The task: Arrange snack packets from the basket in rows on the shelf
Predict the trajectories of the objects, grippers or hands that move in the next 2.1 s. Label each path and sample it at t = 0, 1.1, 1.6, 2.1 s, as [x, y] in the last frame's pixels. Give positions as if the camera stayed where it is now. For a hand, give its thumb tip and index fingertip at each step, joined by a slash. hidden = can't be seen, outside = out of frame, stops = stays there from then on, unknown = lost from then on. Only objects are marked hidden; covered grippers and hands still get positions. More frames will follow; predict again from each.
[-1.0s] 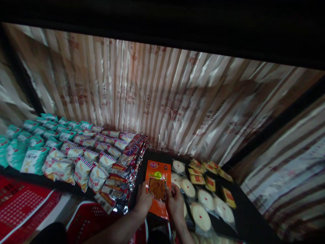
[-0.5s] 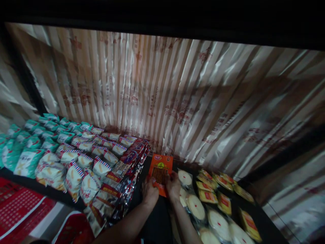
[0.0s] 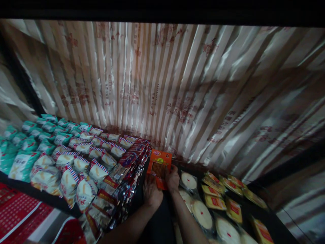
left hand: [156, 188]/[155, 176] [148, 221]/[145, 203] [148, 220]/[146, 202] [150, 224]/[146, 202]

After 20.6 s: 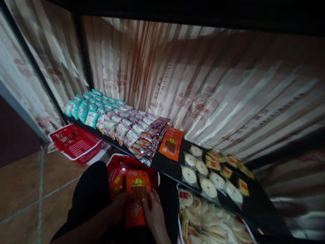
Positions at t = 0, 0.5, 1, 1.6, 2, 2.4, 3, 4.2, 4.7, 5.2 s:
orange snack packet: [138, 197] [165, 201] [172, 169] [174, 152] [173, 151] [172, 151] [173, 150] [171, 148] stops
orange snack packet: [119, 182] [119, 182] [119, 182] hidden hidden hidden hidden [135, 185] hidden hidden
right hand: [146, 200]/[147, 192] [172, 210]/[169, 198] [180, 172]/[179, 165] [180, 156]/[179, 152] [177, 154]/[178, 150] [176, 154]/[178, 150] [175, 153]/[177, 150] [135, 180]/[132, 178] unknown

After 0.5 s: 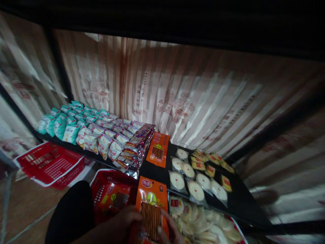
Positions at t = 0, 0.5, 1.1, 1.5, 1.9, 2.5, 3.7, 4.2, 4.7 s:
orange snack packet: [151, 216] [159, 176] [160, 158] [159, 157] [159, 157] [159, 156] [157, 155] stops
orange snack packet: [116, 201] [116, 201] hidden hidden hidden hidden [123, 202] hidden hidden
left hand: [144, 219]/[151, 216] [152, 179]/[149, 167] [158, 163]/[155, 159] [156, 161]/[153, 157] [157, 161]/[153, 155] [158, 160]/[156, 156] unknown
right hand: [160, 224]/[158, 210] [166, 179]/[166, 171] [166, 161]/[165, 157] [163, 159]/[165, 155] [163, 159]/[164, 155] [162, 159]/[164, 155] [123, 195]/[121, 193] unknown

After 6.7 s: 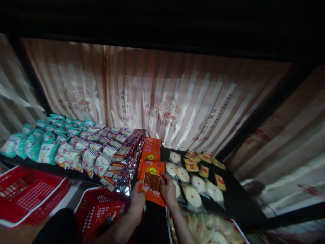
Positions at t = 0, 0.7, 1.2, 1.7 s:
orange snack packet: [152, 182] [150, 173] [149, 172] [148, 172]
left hand: [145, 189]/[143, 181] [144, 183]/[143, 176] [144, 181]/[144, 174] [150, 197]/[149, 179]
right hand: [162, 177]/[161, 173] [159, 169]/[158, 166] [151, 167]/[155, 162] [148, 169]/[152, 162]

